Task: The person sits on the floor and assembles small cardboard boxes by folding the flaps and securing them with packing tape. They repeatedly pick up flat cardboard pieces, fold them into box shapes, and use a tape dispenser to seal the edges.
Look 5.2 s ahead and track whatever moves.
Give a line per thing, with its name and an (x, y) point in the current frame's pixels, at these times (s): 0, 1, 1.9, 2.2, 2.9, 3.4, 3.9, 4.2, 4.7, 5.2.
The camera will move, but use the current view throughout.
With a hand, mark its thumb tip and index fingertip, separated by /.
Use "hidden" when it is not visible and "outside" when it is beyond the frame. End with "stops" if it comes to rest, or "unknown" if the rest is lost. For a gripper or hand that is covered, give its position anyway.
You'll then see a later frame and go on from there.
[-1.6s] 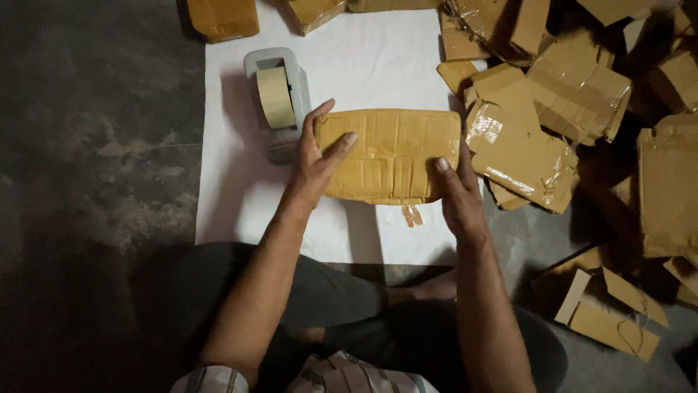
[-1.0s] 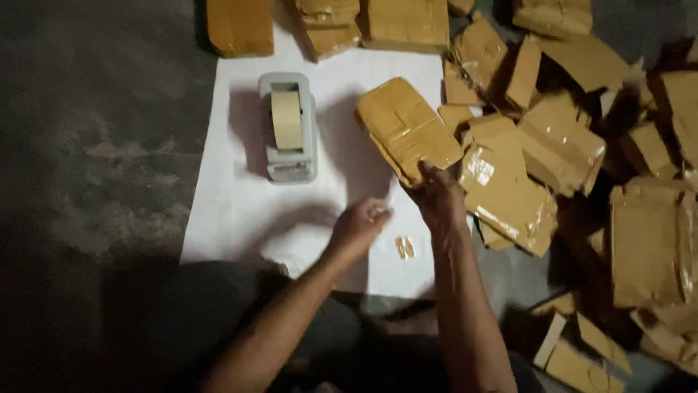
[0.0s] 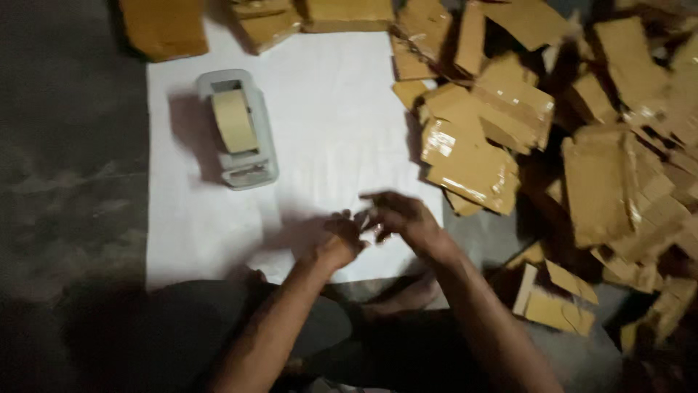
flattened rectangular yellow-brown box: (590, 98) (590, 98) (590, 98) (602, 100) (542, 158) (576, 184) (606, 160) (495, 170) stops
narrow flat cardboard piece with flap: hidden hidden hidden hidden (596, 133) (596, 133) (596, 133) (596, 133) (610, 121) (688, 150)
left hand: (368, 245)/(360, 215) (353, 253)/(349, 224) (381, 309)/(365, 310) (379, 308)/(365, 306) (381, 299)/(366, 296) (381, 304)/(365, 301) (384, 302)/(369, 301) (382, 301)/(369, 291) (376, 298)/(366, 283) (381, 297)/(367, 296)
right hand: (374, 212)/(363, 198) (394, 242)/(399, 221) (507, 183)/(517, 178) (580, 118)/(592, 98) (518, 204)/(526, 184) (563, 219)/(563, 218) (558, 202)/(595, 205) (537, 154)/(569, 133) (603, 136)/(611, 137) outside/(674, 153)

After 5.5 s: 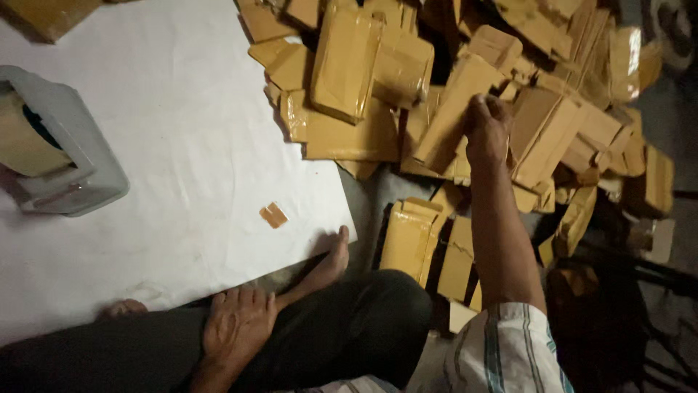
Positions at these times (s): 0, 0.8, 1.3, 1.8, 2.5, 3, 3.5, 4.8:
wide flattened box with glossy tape: (411, 240) (411, 240) (411, 240) (411, 240) (411, 240) (411, 240) (479, 195) (225, 249)
narrow flat cardboard piece with flap: (464, 104) (561, 266) (549, 310) (549, 310) (549, 310) (549, 310) (549, 310) hidden
open cardboard box with string: (462, 264) (462, 264) (482, 256) (509, 241) (585, 281) (564, 320) (564, 320) hidden
small cardboard strip: (446, 198) (446, 198) (446, 198) (446, 198) (446, 198) (446, 198) hidden (524, 244)
left hand: (273, 298)/(257, 300) (278, 286)/(262, 295) (281, 287)/(265, 294) (278, 288)/(261, 296) (276, 283)/(262, 291) (280, 282)/(265, 290) (282, 283)/(261, 289) (222, 269)/(224, 253)
right hand: (482, 94)/(476, 100) (575, 261)/(563, 253) (474, 256)/(492, 251) (509, 251)/(501, 243) (572, 299)/(569, 304) (412, 247)/(454, 238) (489, 200)/(494, 188) (524, 260)/(540, 259)

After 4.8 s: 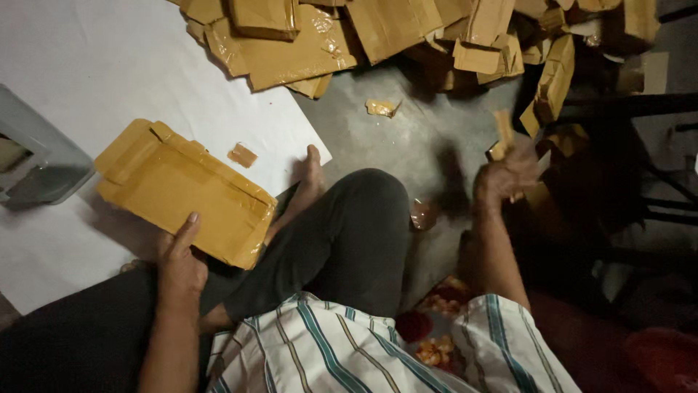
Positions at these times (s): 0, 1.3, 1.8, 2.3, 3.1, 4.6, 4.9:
wide flattened box with glossy tape: (188, 194) (182, 197) (186, 181) (189, 187) (182, 141) hidden hidden
small cardboard box with pale end flaps: (553, 80) (553, 80) (578, 60) outside (327, 17) (121, 100) (156, 107)
left hand: (194, 216)/(194, 202) (193, 227)/(191, 215) (194, 206)/(193, 195) (198, 210)/(206, 206) (192, 157)/(190, 155) (81, 170)/(77, 151) (117, 172)/(110, 163)
right hand: (506, 148)/(522, 143) (515, 116)/(539, 127) (584, 84)/(603, 83) (594, 51)/(641, 57) (355, 113)/(353, 114) (200, 146)/(210, 134) (224, 154)/(225, 143)

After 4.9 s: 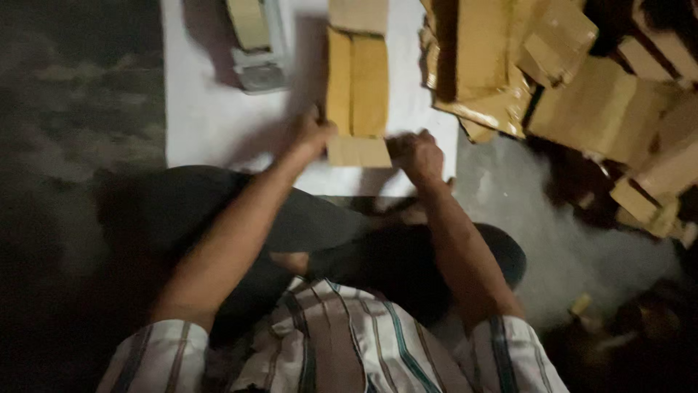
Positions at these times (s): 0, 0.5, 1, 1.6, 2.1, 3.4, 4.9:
small cardboard box with pale end flaps: (358, 85) (356, 111) (353, 105) (355, 110) (368, 134) (377, 124) (351, 132)
left hand: (337, 124)/(327, 112) (330, 132)/(325, 120) (349, 133)/(306, 76) (331, 112)/(324, 106) (342, 128)/(335, 117) (365, 131)/(377, 89) (398, 115)/(373, 120)
right hand: (397, 152)/(402, 144) (377, 142)/(387, 112) (367, 137)/(376, 117) (369, 130)/(374, 95) (350, 124)/(344, 117) (410, 130)/(427, 107) (415, 118)/(390, 119)

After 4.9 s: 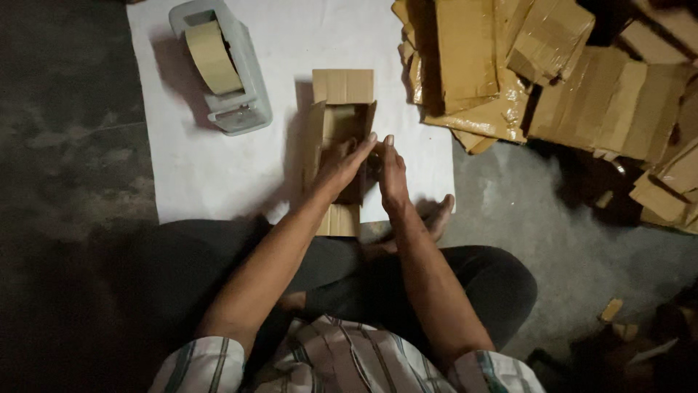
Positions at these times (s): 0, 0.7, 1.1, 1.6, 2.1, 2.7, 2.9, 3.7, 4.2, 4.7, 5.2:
small cardboard box with pale end flaps: (340, 153) (337, 151) (329, 154) (311, 155) (312, 155) (336, 141) (339, 141) (338, 141) (339, 153) (325, 163) (350, 150)
left hand: (373, 137)/(356, 141) (363, 136)/(362, 138) (366, 162)/(343, 162) (338, 130)/(354, 140) (342, 124)/(355, 136) (347, 159)/(338, 144) (339, 154)/(331, 128) (346, 177)/(330, 149) (353, 180)/(345, 129) (313, 128)/(308, 132) (318, 135)/(316, 131)
right hand: (392, 138)/(370, 139) (381, 131)/(361, 144) (402, 134)/(406, 134) (342, 163)/(359, 166) (361, 144)/(365, 139) (396, 135)/(394, 136) (400, 133)/(400, 128) (402, 134)/(407, 139) (402, 132)/(403, 129) (356, 154)/(366, 126) (366, 145)/(368, 133)

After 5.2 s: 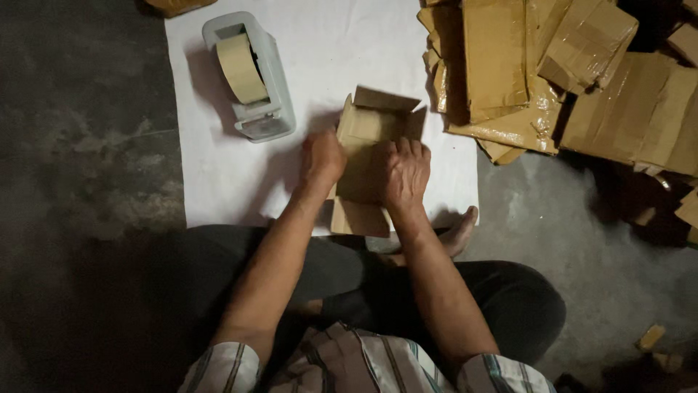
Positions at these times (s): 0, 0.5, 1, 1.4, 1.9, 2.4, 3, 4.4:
small cardboard box with pale end flaps: (369, 162) (371, 163) (371, 180) (373, 179) (374, 181) (380, 187) (393, 186) (380, 189)
left hand: (338, 146)/(336, 142) (338, 152)/(339, 146) (344, 154)/(353, 124) (347, 149)/(354, 116) (349, 158)/(349, 129) (375, 160)/(375, 109) (376, 129)/(378, 118) (374, 131)/(370, 127)
right hand: (384, 158)/(387, 146) (415, 135)/(427, 101) (400, 140)/(392, 118) (381, 166)/(384, 141) (414, 133)/(399, 130) (409, 145)/(401, 143) (377, 147)/(368, 142) (365, 153)/(347, 159)

